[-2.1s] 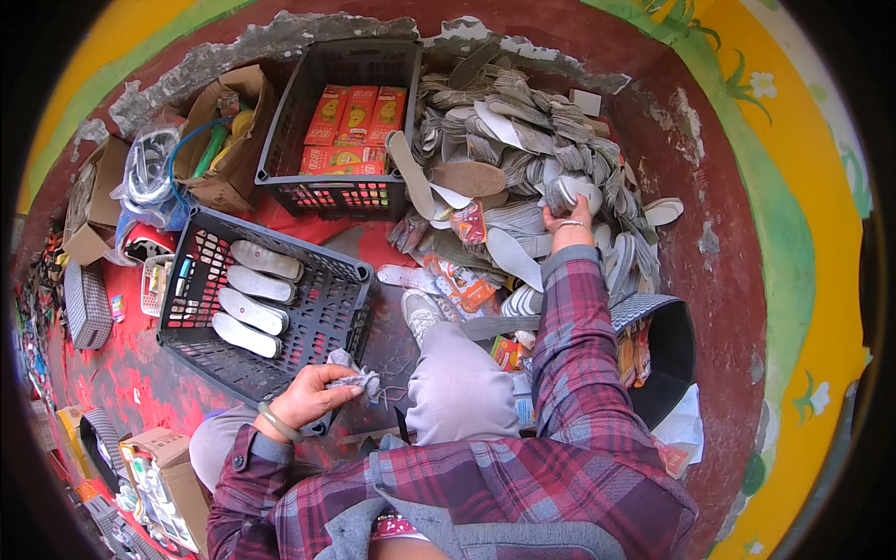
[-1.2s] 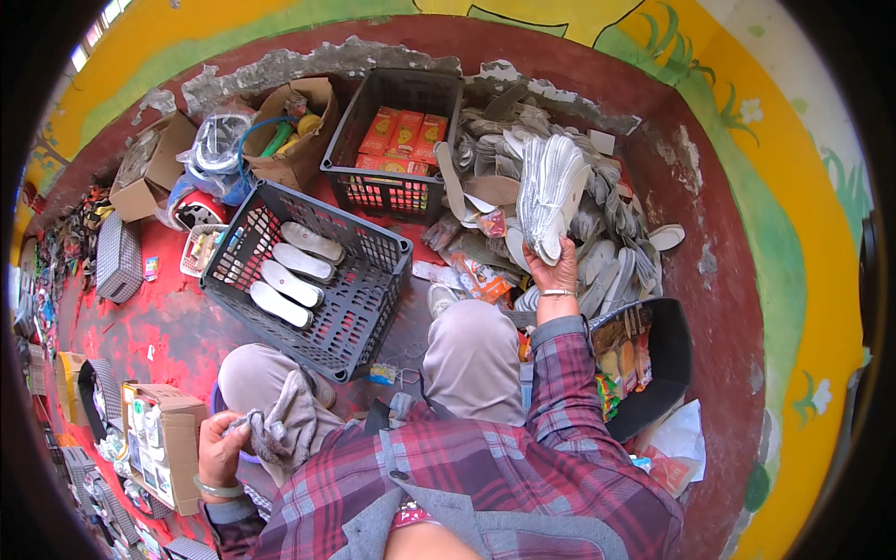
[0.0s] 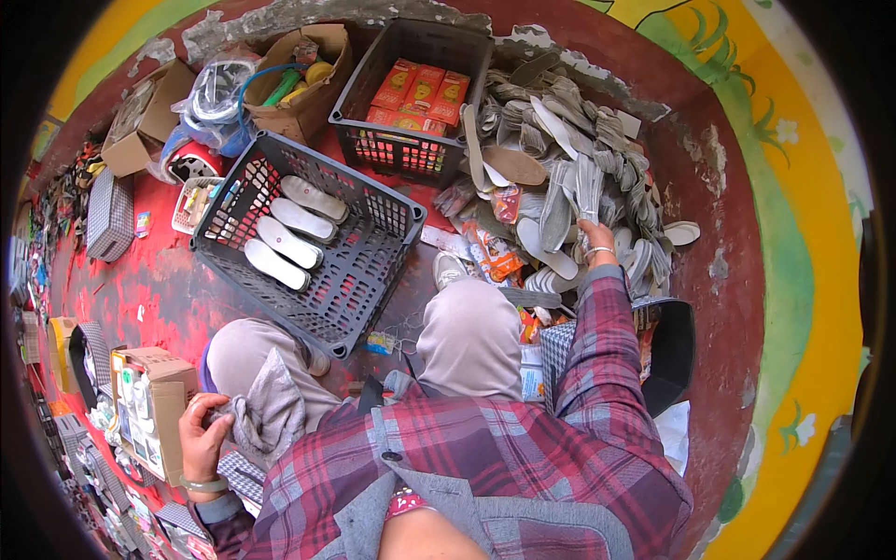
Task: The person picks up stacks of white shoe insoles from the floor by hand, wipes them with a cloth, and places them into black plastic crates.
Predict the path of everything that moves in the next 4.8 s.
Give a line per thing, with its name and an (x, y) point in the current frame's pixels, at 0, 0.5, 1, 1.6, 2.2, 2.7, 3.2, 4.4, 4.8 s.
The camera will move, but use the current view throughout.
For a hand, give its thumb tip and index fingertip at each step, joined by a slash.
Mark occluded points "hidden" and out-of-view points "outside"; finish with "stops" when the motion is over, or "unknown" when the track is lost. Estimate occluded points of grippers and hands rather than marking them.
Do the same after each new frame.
stack of white insoles: (585, 193) (613, 194) (515, 111) (334, 161) (278, 217) (278, 213) (339, 216) (398, 186) (405, 181)
grey cloth: (266, 416) (237, 343) (365, 292) (337, 309) stops
left hand: (228, 418)/(225, 406) (204, 309)/(204, 290) (363, 268)/(364, 262) (333, 228)/(349, 236) (254, 208)/(286, 192) (257, 204)/(281, 188) (332, 223)/(342, 202) (342, 241)/(345, 208) (366, 255)/(377, 235)
right hand: (580, 218)/(584, 221) (602, 206)/(600, 210) (518, 173)/(500, 164) (355, 227)/(349, 207) (319, 219)/(314, 215) (318, 238)/(319, 236) (348, 181)/(344, 165) (430, 150)/(433, 136) (438, 155)/(444, 147)

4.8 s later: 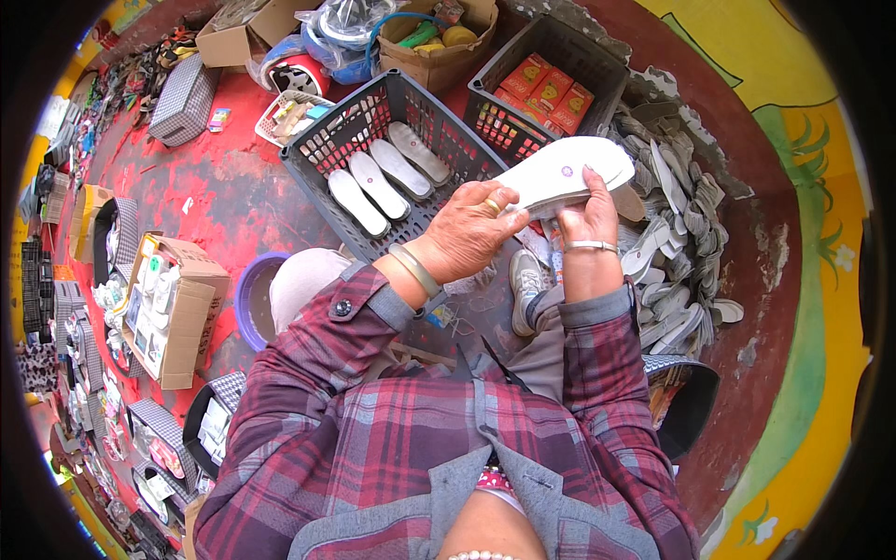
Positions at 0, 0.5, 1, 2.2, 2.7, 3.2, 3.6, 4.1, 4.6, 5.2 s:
stack of white insoles: (554, 176) (561, 180) (593, 187) (586, 180) (568, 170) (569, 170) (570, 174) (580, 175) (599, 170) (628, 210)
left hand: (502, 231)/(524, 217) (503, 238)/(513, 225) (508, 194)/(530, 200) (490, 214)/(515, 208) (512, 207)/(507, 179) (508, 211)/(501, 168) (500, 214)/(491, 160) (493, 199)/(494, 172) (487, 200)/(486, 200) (516, 256)/(522, 241)
right hand: (585, 165)/(586, 158) (598, 165)/(596, 158) (647, 192)/(631, 148) (639, 182)/(631, 148) (623, 159)/(615, 139) (620, 161)/(616, 145) (612, 167)/(607, 155) (632, 167)/(627, 155) (648, 174)/(645, 154) (683, 209)/(669, 176)

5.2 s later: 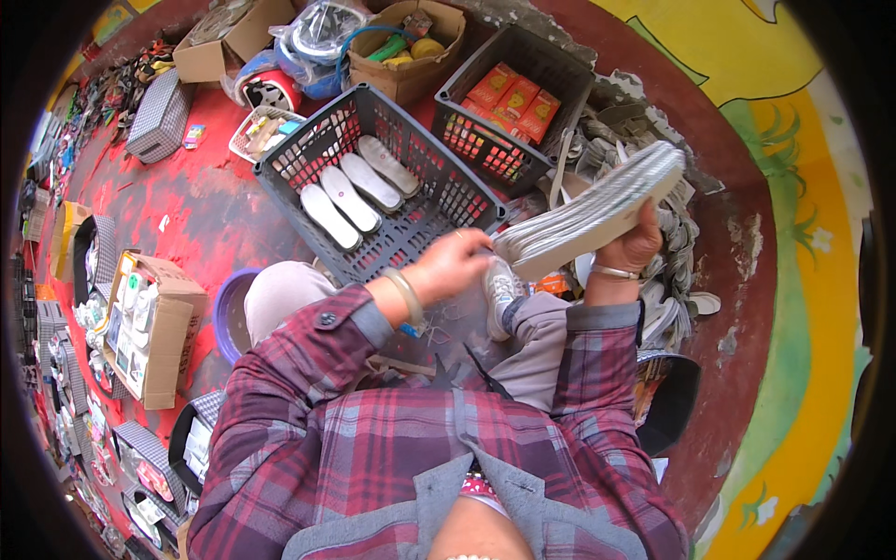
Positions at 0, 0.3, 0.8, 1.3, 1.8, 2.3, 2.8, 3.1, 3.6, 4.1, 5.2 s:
stack of white insoles: (594, 210) (490, 202) (461, 224) (461, 264) (450, 254) (457, 249) (461, 235) (365, 156) (335, 150) (398, 175) (363, 160)
grey cloth: (435, 276) (435, 276) hidden hidden hidden hidden hidden (432, 277) (453, 251) (476, 155) (437, 250)
left hand: (485, 260)/(491, 245) (465, 189)/(479, 153) (458, 213)/(472, 204) (444, 216)/(483, 229) (427, 201)/(469, 209) (438, 199)/(481, 216) (430, 184)/(476, 208) (311, 131)/(348, 113) (276, 134)/(310, 112) (354, 140)/(395, 134) (310, 135)/(342, 127)
right hand: (648, 205)/(633, 175) (511, 186)/(512, 156) (525, 148)/(513, 133) (540, 143)/(500, 143) (523, 147)/(484, 141) (503, 154)/(481, 143) (514, 149)/(496, 139) (436, 259)/(444, 243) (459, 215)/(458, 217) (535, 127)/(515, 108) (455, 254)/(430, 250)

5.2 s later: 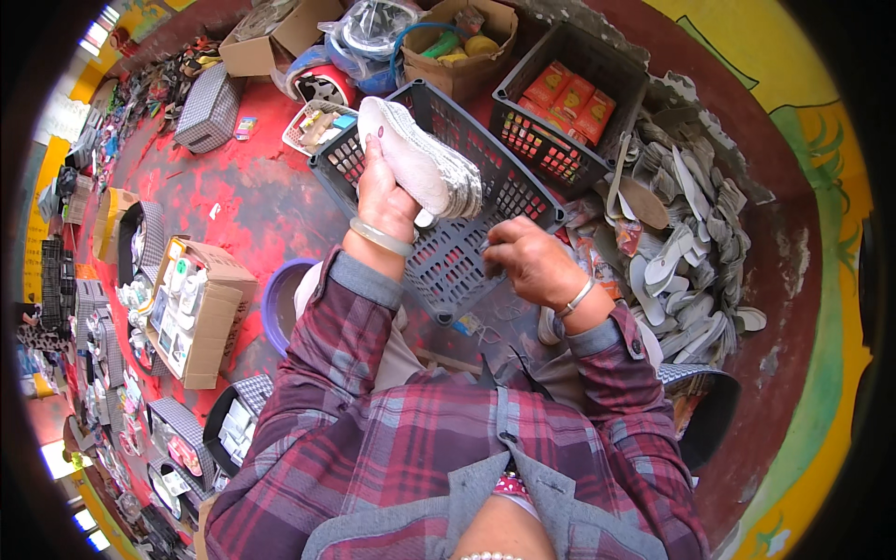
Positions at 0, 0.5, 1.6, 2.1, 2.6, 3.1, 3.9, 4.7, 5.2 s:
stack of white insoles: (420, 158) (422, 162) (486, 179) (515, 229) (505, 225) (461, 164) (484, 196) (428, 167) (464, 171)
grey cloth: (494, 252) (466, 188) (498, 202) (583, 166) (565, 173) (454, 257) (495, 202) (518, 249) (524, 251)
left hand: (366, 133)/(397, 125) (379, 139)/(414, 127) (455, 143)/(502, 150) (506, 187)/(537, 202) (497, 182)/(530, 196) (438, 138)/(477, 142) (462, 157)/(498, 163) (380, 142)/(409, 134) (434, 139)/(465, 142)
right hand: (513, 258)/(488, 252) (487, 202)/(477, 171) (517, 222)/(509, 187) (584, 170)/(591, 144) (587, 176)/(585, 152) (497, 274)/(476, 274) (528, 220)/(504, 207) (536, 246)/(520, 241) (493, 217)/(490, 200)

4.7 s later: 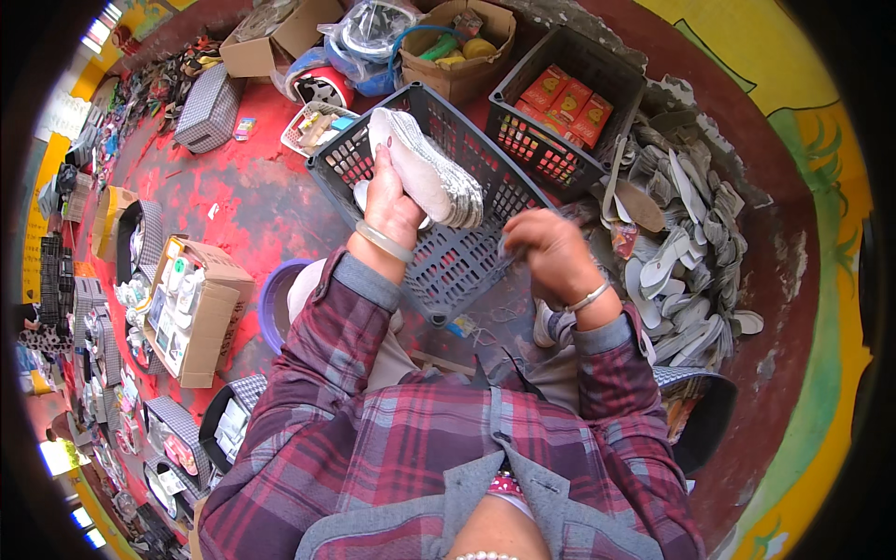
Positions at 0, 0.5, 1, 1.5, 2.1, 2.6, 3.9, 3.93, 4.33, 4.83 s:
stack of white insoles: (426, 168) (459, 171) (471, 191) (493, 215) (503, 232) (458, 169) (431, 183) (428, 183) (435, 186) (457, 168)
grey cloth: (512, 249) (518, 252) (563, 217) (607, 182) (558, 143) (451, 245) (442, 262) (448, 261) (487, 266) (459, 206)
left hand: (378, 143)/(407, 135) (430, 140)/(461, 144) (431, 145)/(507, 143) (474, 169)/(513, 186) (497, 188)/(520, 205) (424, 136)/(466, 142) (399, 154)/(438, 154) (396, 155)/(435, 153) (410, 149)/(444, 159) (436, 150)/(475, 156)
right hand: (531, 246)/(514, 241) (488, 217)/(485, 201) (507, 237)/(469, 226) (653, 150)/(626, 134) (550, 165)/(552, 142) (463, 264)/(447, 251) (471, 297)/(451, 290) (473, 301)/(451, 295) (493, 264)/(476, 259) (459, 275)/(435, 251)

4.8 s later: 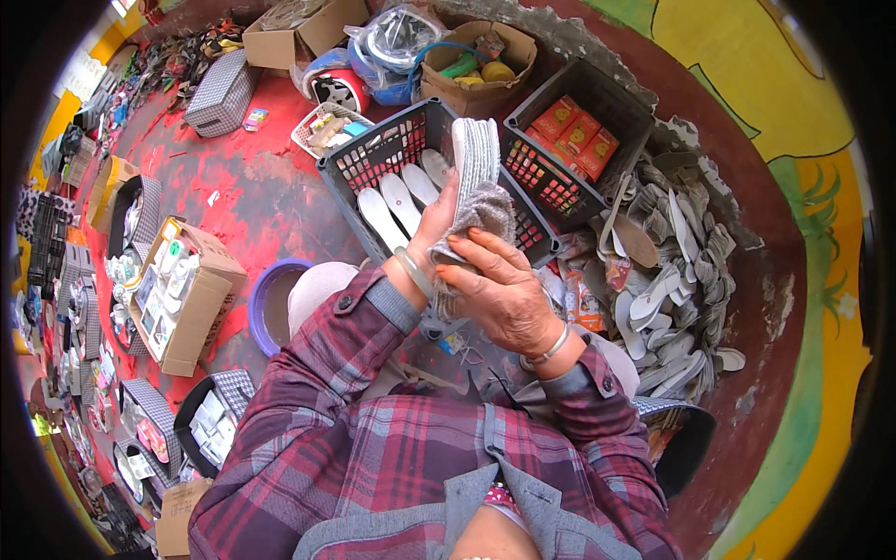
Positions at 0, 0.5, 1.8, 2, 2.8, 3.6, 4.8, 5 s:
stack of white insoles: (473, 189) (518, 257) (501, 242) (516, 241) (494, 230) (406, 174) (452, 201) (482, 203)
grey cloth: (476, 227) (576, 217) (563, 245) (585, 244) (557, 182) (509, 267) (484, 233) (461, 249)
left hand: (456, 169)/(492, 179) (521, 219)/(540, 225) (507, 266)/(503, 226) (507, 259)/(500, 220) (485, 196)/(492, 208) (357, 154)/(394, 142) (453, 172)/(484, 182) (472, 186)/(502, 197)
right hand: (468, 293)/(449, 268) (583, 224)/(590, 204) (576, 271)/(566, 251) (599, 274)/(590, 250) (555, 216)/(558, 184) (528, 266)/(512, 255) (493, 287)/(482, 247) (476, 281)/(457, 266)

